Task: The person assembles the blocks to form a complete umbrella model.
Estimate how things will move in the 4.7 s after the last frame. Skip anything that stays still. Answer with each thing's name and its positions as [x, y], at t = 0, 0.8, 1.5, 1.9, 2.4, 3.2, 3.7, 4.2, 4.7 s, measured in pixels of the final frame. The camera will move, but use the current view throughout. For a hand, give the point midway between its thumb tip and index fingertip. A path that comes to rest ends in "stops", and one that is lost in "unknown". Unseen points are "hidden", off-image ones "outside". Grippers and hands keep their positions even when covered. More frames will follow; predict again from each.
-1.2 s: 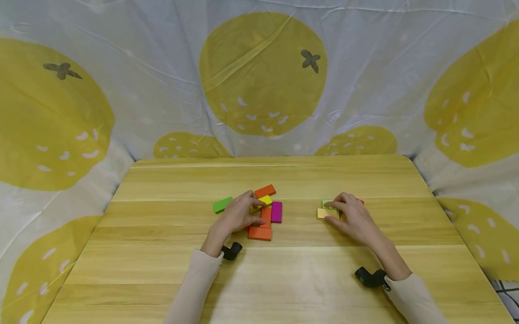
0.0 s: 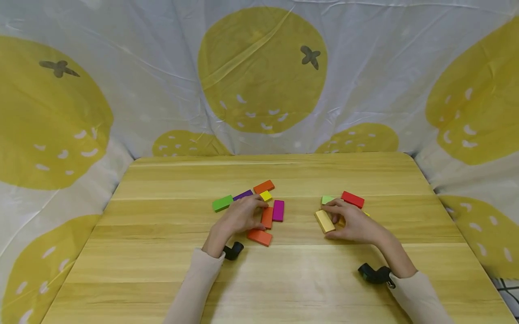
orange block: [268, 218] [267, 218] [268, 218] [268, 217] [269, 211] [299, 204] stops
cream block: [325, 221] [322, 224] [321, 224] [320, 224] [321, 225] [315, 226] [312, 225] [310, 224] [304, 222]
left hand: [262, 219] [264, 220] [267, 220] [267, 220] [268, 212] [298, 204] [296, 202] stops
right hand: [318, 223] [317, 227] [314, 226] [314, 225] [313, 228] [308, 229] [305, 230] [303, 227] [297, 226]

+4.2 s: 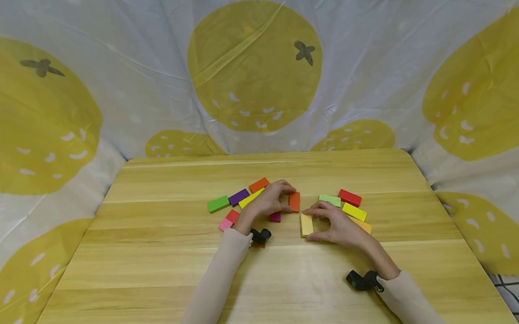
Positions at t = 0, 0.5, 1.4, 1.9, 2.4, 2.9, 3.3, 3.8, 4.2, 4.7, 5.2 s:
cream block: [307, 224] [300, 222] [298, 221] [298, 221] [299, 221] [298, 218] [298, 215] [298, 214] [298, 215] [298, 215] hidden
light green block: [329, 200] [329, 200] [329, 200] [329, 200] [329, 202] [327, 203] [324, 205] [319, 206] [318, 212] [316, 217] [315, 217]
left hand: [290, 201] [291, 200] [291, 199] [291, 197] [297, 213] unknown
right hand: [299, 228] [294, 226] [291, 226] [293, 223] [320, 202] [321, 206] [316, 206] [314, 208] [313, 214] [309, 220] [308, 219]

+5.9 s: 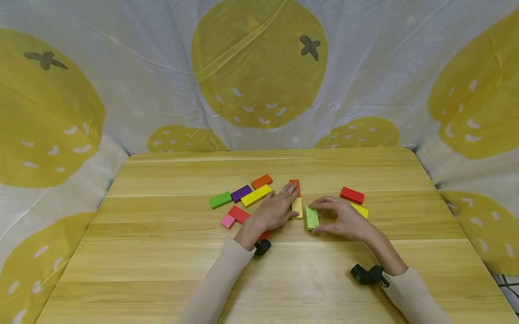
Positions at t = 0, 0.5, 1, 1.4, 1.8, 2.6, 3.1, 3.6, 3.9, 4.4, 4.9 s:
light green block: [312, 218] [304, 226] [300, 229] [299, 230] [297, 231] [297, 230] [298, 232] [299, 238] hidden hidden hidden
right hand: [305, 220] [296, 230] [292, 233] [291, 235] [289, 237] [325, 199] [340, 194] [345, 196] [347, 197] [345, 205] [347, 217]

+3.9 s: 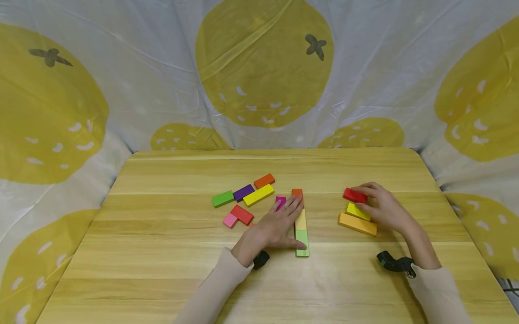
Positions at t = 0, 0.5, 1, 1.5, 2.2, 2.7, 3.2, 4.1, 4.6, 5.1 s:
long light orange block: [358, 224] [358, 224] [358, 224] [357, 225] [356, 226] [340, 214] [321, 196] [312, 194] stops
right hand: [350, 198] [348, 206] [350, 218] [352, 225] [347, 226] [332, 214] [312, 195] [304, 193] stops

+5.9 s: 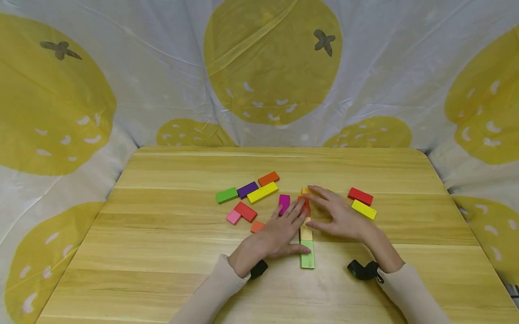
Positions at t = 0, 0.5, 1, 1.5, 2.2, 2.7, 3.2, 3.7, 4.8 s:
long yellow block: [263, 192] [263, 192] [264, 192] [264, 191] [266, 191] [266, 194] [267, 193] [281, 188] [288, 191]
left hand: [304, 230] [270, 198] [256, 195] [254, 195] [255, 198] [256, 198] [258, 197] [270, 190] [277, 191]
right hand: [300, 211] [298, 222] unknown

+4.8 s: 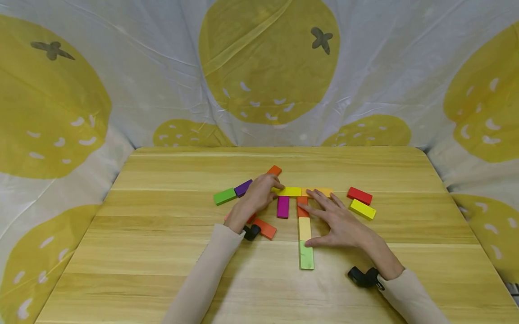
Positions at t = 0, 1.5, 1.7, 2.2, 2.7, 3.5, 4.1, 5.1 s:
left hand: [275, 192] [307, 223] [308, 223] unknown

